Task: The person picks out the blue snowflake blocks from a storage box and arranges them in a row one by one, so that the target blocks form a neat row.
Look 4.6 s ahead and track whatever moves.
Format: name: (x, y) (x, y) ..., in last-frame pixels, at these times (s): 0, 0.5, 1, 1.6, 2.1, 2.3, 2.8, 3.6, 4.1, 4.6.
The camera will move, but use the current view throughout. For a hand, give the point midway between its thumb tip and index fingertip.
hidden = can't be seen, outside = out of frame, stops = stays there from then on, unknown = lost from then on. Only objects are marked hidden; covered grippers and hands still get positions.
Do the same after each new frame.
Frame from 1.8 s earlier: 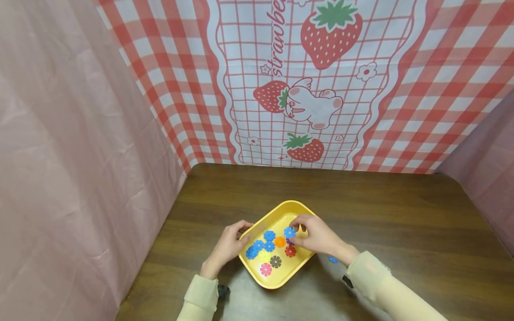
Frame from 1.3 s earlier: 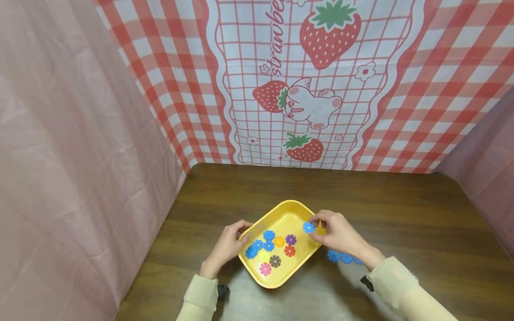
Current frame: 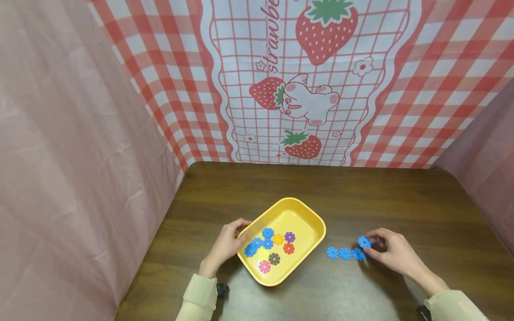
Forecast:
blue snowflake block: (364, 242) (371, 249) (371, 253) stops
right hand: (368, 243) (375, 249) (374, 253) (374, 253) (365, 237) (358, 231) (329, 217) (287, 216) (274, 225) (270, 231)

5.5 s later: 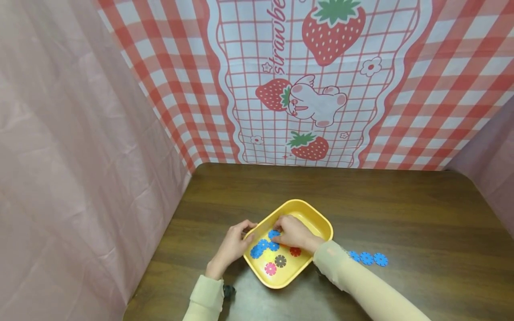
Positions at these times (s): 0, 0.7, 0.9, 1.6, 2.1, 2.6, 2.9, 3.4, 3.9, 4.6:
blue snowflake block: (274, 235) (275, 232) (279, 228) (293, 221) (315, 221) (342, 226) (357, 231) (380, 244) (394, 253) (395, 258)
right hand: (276, 234) (279, 231) (282, 229) (297, 224) (319, 223) (345, 228) (360, 233) (383, 245) (396, 255) (396, 259)

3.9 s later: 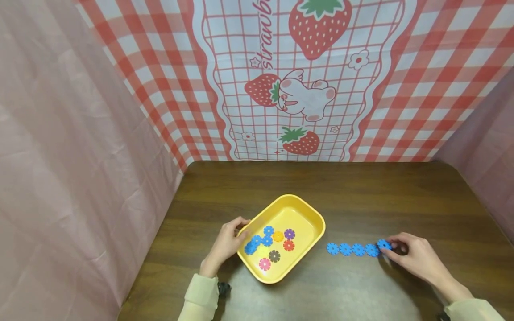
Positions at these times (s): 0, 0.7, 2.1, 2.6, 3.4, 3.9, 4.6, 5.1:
right hand: (386, 246) (387, 250) (355, 227) (330, 215) (287, 219) (275, 232) (269, 241) (269, 241)

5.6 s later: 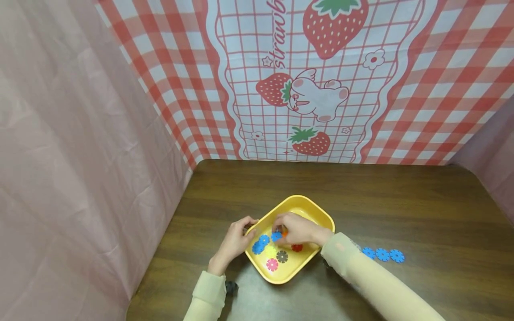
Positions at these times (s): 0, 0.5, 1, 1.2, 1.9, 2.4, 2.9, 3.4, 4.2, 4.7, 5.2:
blue snowflake block: (276, 236) (285, 229) (298, 221) (306, 218) (339, 218) (369, 226) (395, 240) (410, 249) (412, 255) stops
right hand: (279, 238) (289, 230) (301, 224) (308, 221) (340, 220) (370, 228) (396, 241) (409, 251) (411, 254) (402, 240) (377, 227)

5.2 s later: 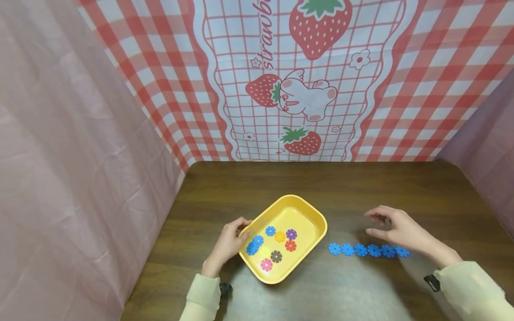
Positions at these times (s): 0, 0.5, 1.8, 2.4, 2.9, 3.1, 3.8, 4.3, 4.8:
blue snowflake block: (271, 231) (271, 231) (271, 231) (271, 231) (270, 230) (270, 230) (273, 224) (284, 218) (304, 216)
right hand: (368, 224) (334, 212) (283, 218) (274, 228) (273, 229) (273, 229) (276, 225) (288, 220) (306, 218)

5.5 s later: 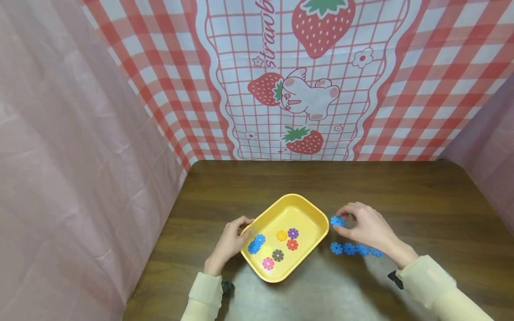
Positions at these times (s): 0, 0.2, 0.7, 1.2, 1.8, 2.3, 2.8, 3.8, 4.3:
blue snowflake block: (337, 222) (347, 222) (376, 229) (401, 236) (416, 245) (418, 248) stops
right hand: (339, 223) (350, 223) (377, 229) (401, 235) (415, 245) (417, 248) (409, 241) (360, 226) (326, 223)

